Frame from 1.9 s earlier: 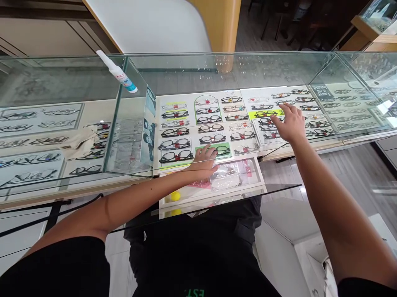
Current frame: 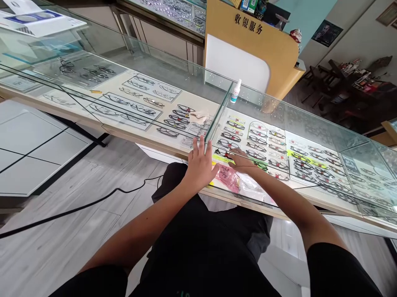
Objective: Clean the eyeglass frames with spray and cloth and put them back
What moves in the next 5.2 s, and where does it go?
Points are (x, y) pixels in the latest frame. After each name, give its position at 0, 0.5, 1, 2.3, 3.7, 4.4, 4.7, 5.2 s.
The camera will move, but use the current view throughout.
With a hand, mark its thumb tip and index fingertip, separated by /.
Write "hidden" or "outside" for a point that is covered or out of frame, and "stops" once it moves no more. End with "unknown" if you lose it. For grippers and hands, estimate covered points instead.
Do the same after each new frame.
black round eyeglasses with red tag: (225, 154) (224, 154) (225, 172) (262, 141) stops
dark gray eyeglasses with red tag: (228, 145) (228, 145) (228, 145) (228, 145) (228, 150) (271, 137) (264, 129) (264, 130)
left hand: (217, 163)/(210, 142) (217, 163)/(210, 142) (205, 158)/(203, 140) (212, 160)/(205, 142) (215, 162)/(212, 145) (208, 162)/(212, 145) stops
right hand: (229, 163)/(227, 156) (225, 162)/(226, 156) (230, 180)/(228, 178) (233, 171)/(230, 172) (227, 156)/(228, 153) (265, 150)/(257, 145) (262, 133)/(261, 136) (254, 137)/(251, 136)

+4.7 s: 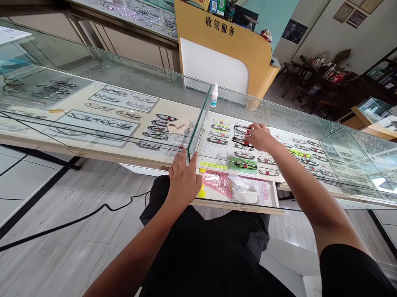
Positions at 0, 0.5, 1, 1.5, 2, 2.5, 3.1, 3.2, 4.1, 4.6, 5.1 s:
black slim eyeglasses with red tag: (218, 140) (218, 140) (218, 140) (215, 139) (216, 141) (219, 180) (249, 122) stops
right hand: (245, 135)/(246, 138) (237, 141)/(235, 140) (221, 166)/(215, 164) (215, 146)/(215, 145) (216, 150)/(215, 143) (229, 193)/(221, 187) (245, 126)/(247, 130) (244, 126)/(245, 130) (213, 158)/(215, 151) (216, 141)/(218, 136) (216, 145)/(216, 138)

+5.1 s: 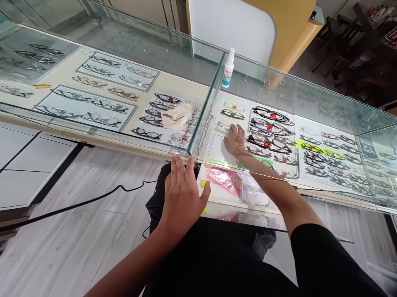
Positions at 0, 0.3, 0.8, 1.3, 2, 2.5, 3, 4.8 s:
clear eyeglasses with red tag: (228, 129) (223, 174) (281, 131) (270, 103) stops
thin dark eyeglasses with red tag: (233, 114) (233, 114) (233, 114) (233, 114) (233, 114) (233, 114) (231, 113) (273, 89)
right hand: (225, 137)/(226, 128) (228, 175)/(228, 165) (290, 145)/(273, 136) (271, 98)/(266, 105) (223, 195)/(219, 185) (223, 133)/(228, 125) (226, 120)/(230, 117) (273, 93)/(268, 97)

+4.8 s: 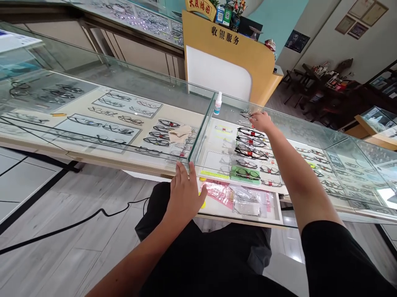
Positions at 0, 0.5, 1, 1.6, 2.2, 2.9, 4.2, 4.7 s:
clear eyeglasses with red tag: (223, 130) (223, 130) (223, 130) (223, 130) (222, 130) (215, 153) (251, 111) (248, 113)
shallow white wooden drawer: (238, 203) (238, 203) (238, 203) (238, 203) (238, 203) (238, 203) (239, 197) (239, 192)
left hand: (202, 184)/(190, 164) (203, 184)/(190, 164) (203, 184)/(190, 163) (201, 185)/(190, 165) (201, 193)/(190, 166) (202, 186)/(190, 164) (223, 202)/(221, 165) (224, 190)/(223, 158)
right hand: (250, 118)/(248, 121) (249, 114)/(244, 113) (222, 190)/(216, 194) (221, 145)/(219, 143) (220, 134)/(222, 131) (210, 161)/(210, 151) (250, 109)/(249, 113) (246, 110)/(246, 116)

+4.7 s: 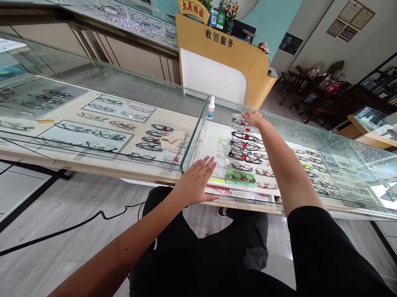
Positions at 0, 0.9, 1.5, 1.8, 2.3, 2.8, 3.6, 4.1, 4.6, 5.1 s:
dark gray eyeglasses with red tag: (245, 145) (245, 145) (245, 145) (245, 145) (245, 145) (245, 145) (246, 141) (246, 133) (248, 130) (248, 130)
shallow white wooden drawer: (234, 197) (237, 193) (239, 187) (239, 187) hidden hidden hidden hidden hidden hidden
left hand: (219, 197)/(217, 164) (220, 182)/(218, 160) (219, 176)/(217, 159) (245, 128)/(238, 133) (233, 129)/(227, 130) (231, 134)/(227, 135) (230, 143)/(224, 142) (230, 138)/(223, 138) (226, 158)/(220, 152) (227, 155)/(219, 149)
right hand: (240, 114)/(241, 119) (258, 127)/(261, 126) (262, 126)/(264, 125) (265, 128)/(270, 128) (257, 133)/(258, 135) (257, 139)/(257, 141) (260, 150)/(260, 151) (256, 143)/(260, 147) (253, 167)/(255, 156) (249, 157)/(256, 152)

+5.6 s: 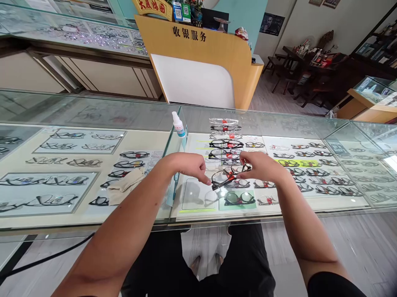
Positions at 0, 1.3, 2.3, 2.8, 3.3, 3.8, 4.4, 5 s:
black round eyeglasses with red tag: (230, 177) (226, 148) (234, 143) (240, 151) (247, 143) (242, 145) (287, 123) (254, 111)
left hand: (210, 187)/(194, 176) (220, 156)/(216, 164) (234, 146)/(226, 153) (213, 137)/(204, 141) (217, 134)/(219, 136) (234, 143)/(227, 150) (186, 120)/(171, 111) (187, 120)/(184, 122)
right hand: (238, 177)/(242, 169) (237, 154)/(234, 154) (241, 142)/(239, 147) (246, 151)/(243, 154) (252, 149)/(249, 150) (248, 147)/(244, 148) (294, 125)/(286, 128) (255, 107)/(256, 117)

